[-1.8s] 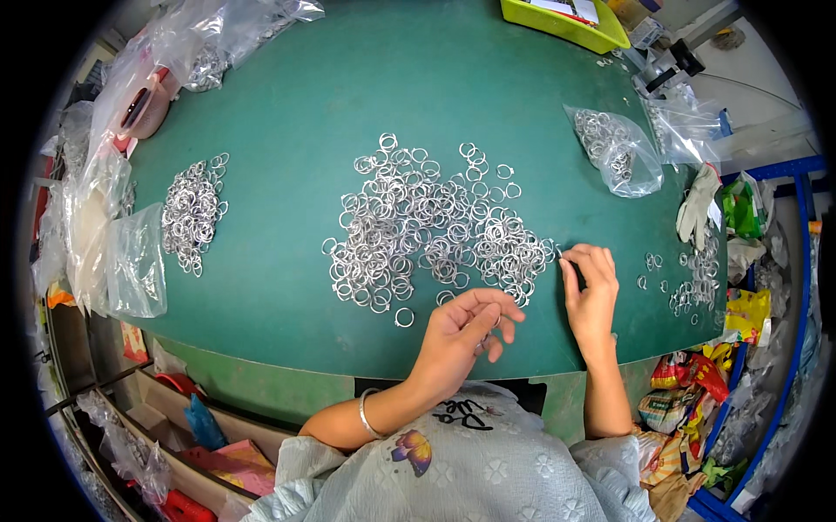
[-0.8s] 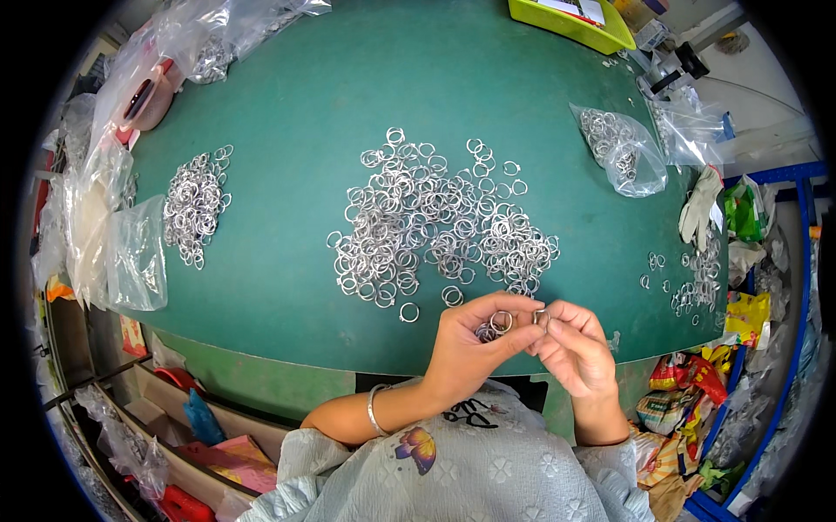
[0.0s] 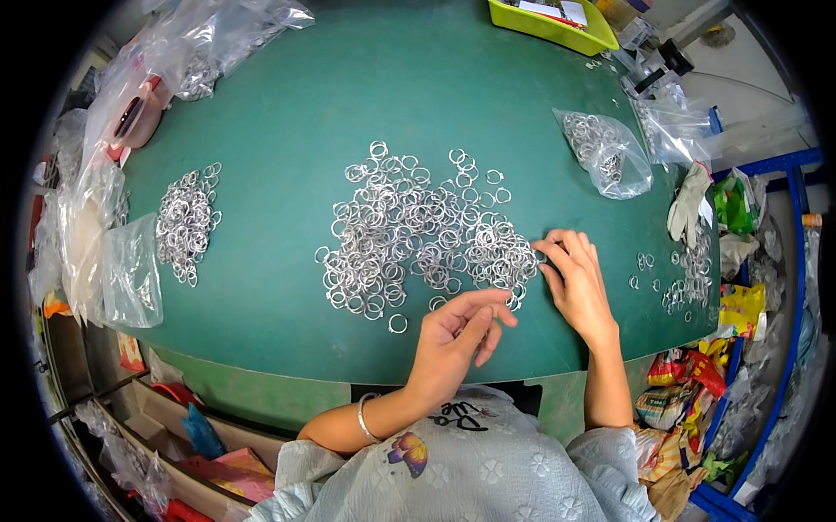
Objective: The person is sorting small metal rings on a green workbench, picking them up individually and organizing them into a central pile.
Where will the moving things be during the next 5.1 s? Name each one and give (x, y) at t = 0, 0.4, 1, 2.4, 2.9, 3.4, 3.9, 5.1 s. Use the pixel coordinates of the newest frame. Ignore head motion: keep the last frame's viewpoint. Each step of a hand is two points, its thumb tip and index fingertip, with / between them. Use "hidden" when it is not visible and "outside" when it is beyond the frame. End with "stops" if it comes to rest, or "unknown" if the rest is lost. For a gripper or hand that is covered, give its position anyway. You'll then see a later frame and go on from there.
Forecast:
bunch of silver rings: (472, 335) (469, 334) (472, 347) hidden (472, 334) (476, 341) (488, 340) (487, 331)
silver metal ring: (538, 253) (551, 295) (522, 325) hidden hidden hidden hidden hidden
silver metal ring: hidden (541, 262) (541, 262) (543, 284) (522, 331) (526, 334) (519, 323) hidden
left hand: (491, 307)/(508, 294) (508, 323)/(514, 298) (519, 347)/(521, 309) (495, 320)/(511, 306) (516, 330)/(513, 323) (519, 340)/(518, 332) (516, 332)/(529, 317) (514, 335)/(526, 323)
right hand: (548, 267)/(543, 245) (554, 293)/(551, 287) (532, 334)/(541, 327) (550, 288)/(551, 287) (525, 341)/(522, 328) (526, 343)/(525, 332) (525, 341)/(530, 329) (526, 326)/(520, 318)

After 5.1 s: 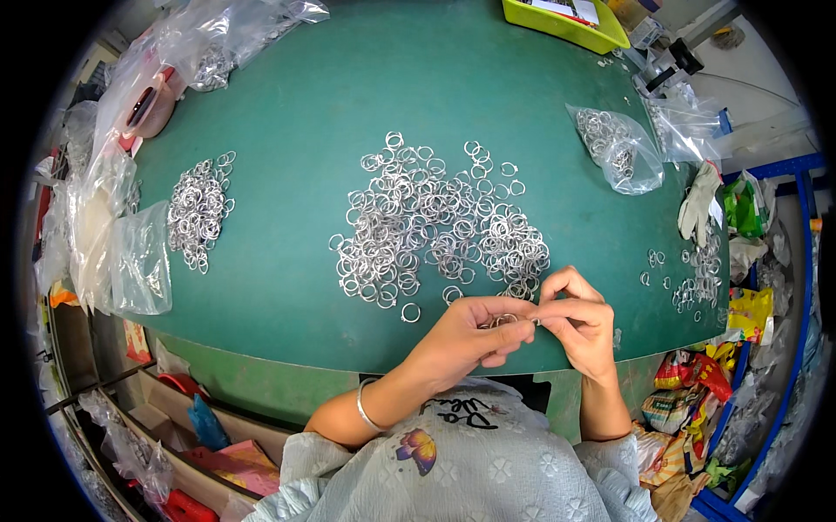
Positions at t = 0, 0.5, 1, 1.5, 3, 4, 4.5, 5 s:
bunch of silver rings: (500, 321) (488, 336) (490, 347) (491, 342) (493, 321) (498, 331) (503, 328) (494, 316)
silver metal ring: hidden hidden hidden (531, 272) (543, 314) (550, 324) hidden hidden
left hand: (527, 325)/(539, 314) (535, 344)/(532, 311) (537, 348)/(537, 320) (497, 303)/(519, 326) (529, 321)/(534, 315) (535, 330)/(541, 321) (513, 302)/(530, 310) (522, 317)/(532, 300)
right hand: (538, 317)/(533, 309) (542, 330)/(539, 323) (540, 335)/(540, 328) (537, 284)/(543, 268) (553, 318)/(551, 311) (558, 323)/(550, 320) (554, 305)/(563, 299) (566, 286)/(567, 289)

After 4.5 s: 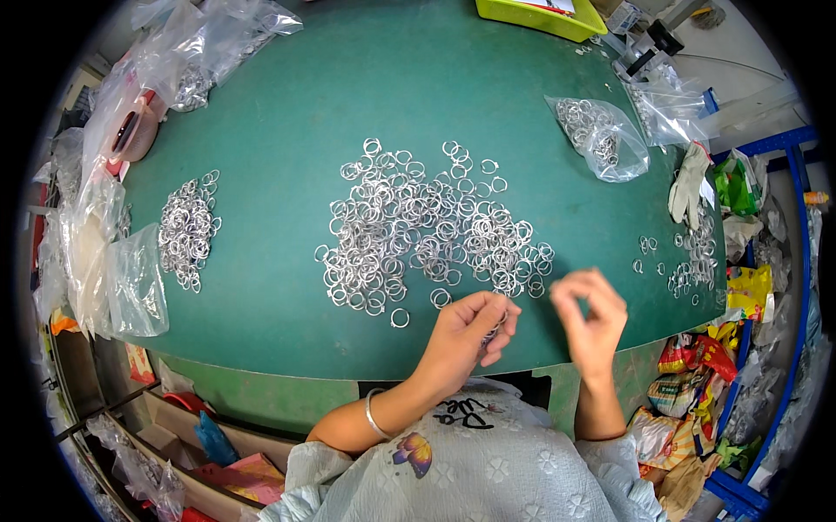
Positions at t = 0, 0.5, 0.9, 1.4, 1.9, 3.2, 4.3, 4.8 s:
bunch of silver rings: (494, 328) (484, 316) (484, 324) (488, 333) (490, 337) (488, 345) hidden hidden
silver metal ring: hidden (551, 280) (536, 309) (534, 327) (533, 334) (536, 345) hidden hidden
left hand: (501, 301)/(520, 307) (512, 315)/(521, 297) (522, 322)/(524, 298) (519, 339)/(533, 314) (523, 350)/(536, 327) (531, 367)/(536, 334) outside (466, 197)/(483, 216)
right hand: (545, 301)/(553, 294) (556, 281)/(558, 283) (542, 312)/(550, 312) (537, 335)/(539, 326) (535, 337)/(539, 332) (535, 339)/(538, 337) (548, 271)/(548, 265) (565, 261)/(568, 241)

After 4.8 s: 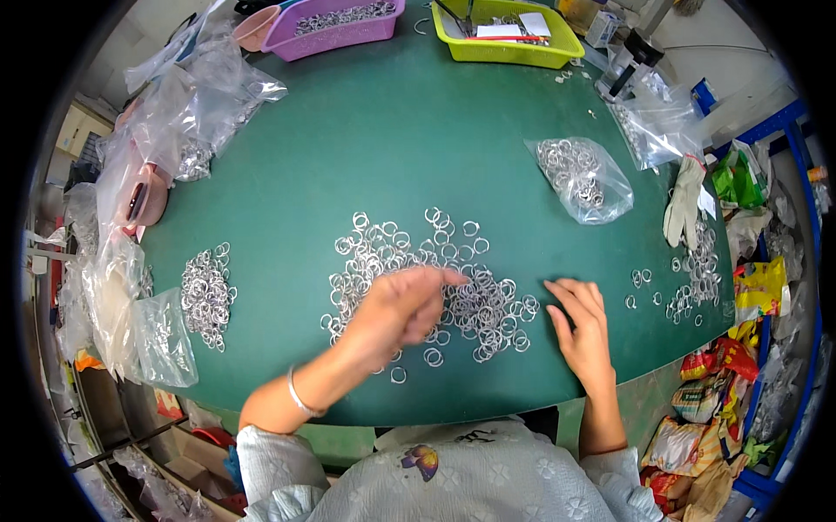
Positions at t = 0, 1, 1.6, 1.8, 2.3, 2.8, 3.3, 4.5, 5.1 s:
silver metal ring: hidden (543, 316) (543, 316) (543, 316) (543, 316) (543, 316) (544, 327) (514, 370) hidden
left hand: (439, 274)/(461, 285) (506, 376)/(508, 362) (514, 391)/(521, 368) (508, 384)/(522, 367) (512, 390)/(522, 366) (505, 381)/(517, 375) (495, 365)/(512, 367) (504, 371)/(515, 361) (486, 362)/(501, 363)
right hand: (551, 309)/(552, 291) (520, 376)/(525, 369) (512, 387)/(522, 377) (512, 386)/(522, 376) (516, 383)/(523, 374) (570, 334)/(571, 326) (548, 325)/(550, 316) (520, 372)/(526, 361) (538, 328)/(547, 313)

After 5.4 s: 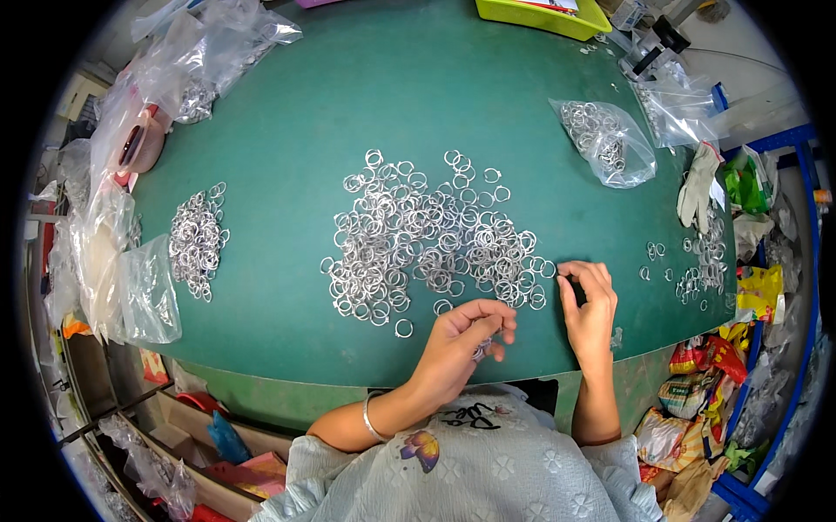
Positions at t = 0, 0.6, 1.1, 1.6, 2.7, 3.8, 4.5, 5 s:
bunch of silver rings: (482, 347) (476, 337) (472, 329) (477, 339) (493, 356) (493, 353) (489, 343) (486, 352)
silver metal ring: (547, 269) (547, 281) (517, 336) (527, 329) (521, 340) hidden hidden hidden
silver metal ring: hidden hidden hidden hidden hidden (542, 303) (547, 330) (534, 341)
left hand: (500, 314)/(512, 316) (503, 311)/(520, 308) (507, 324)/(515, 337) (512, 340)/(519, 337) (522, 335)/(538, 340) (462, 283)/(552, 324) (532, 349)/(538, 326) (523, 350)/(536, 327)
right hand: (561, 281)/(564, 272) (556, 296)/(558, 291) (540, 338)/(537, 328) (532, 332)/(534, 327) (519, 350)/(528, 322) (546, 310)/(550, 299) (545, 329)/(549, 319) (536, 347)/(547, 338)

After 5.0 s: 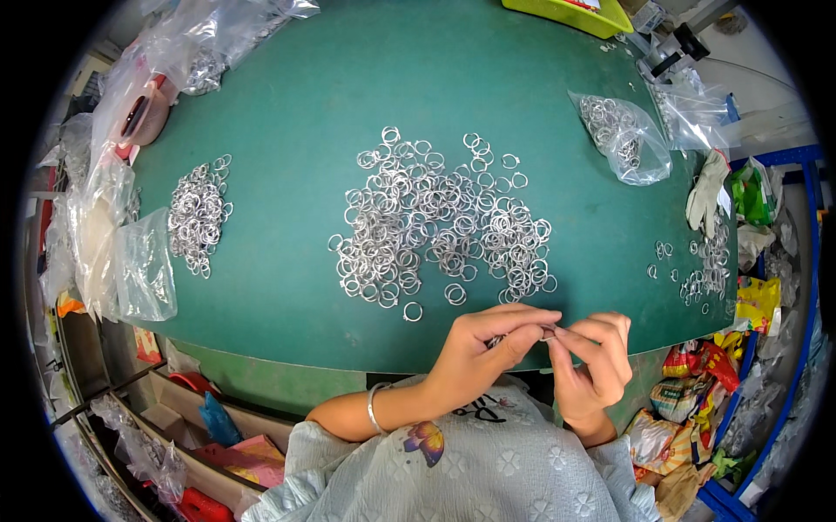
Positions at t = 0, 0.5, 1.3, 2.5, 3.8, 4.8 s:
bunch of silver rings: (498, 339) (504, 339) (505, 336) (524, 352) (511, 329) (473, 329)
silver metal ring: (547, 330) (548, 325) (546, 327) (575, 350) (633, 250) (524, 177)
left hand: (536, 339)/(549, 316) (544, 339)/(554, 319) (536, 338)/(555, 328) (568, 363)/(590, 348) (548, 323)/(573, 322) (508, 319)/(530, 323)
right hand: (548, 337)/(562, 328) (547, 341)/(558, 333) (543, 343)/(553, 336) (558, 365)/(575, 361) (623, 254)/(638, 239) (532, 196)/(536, 182)

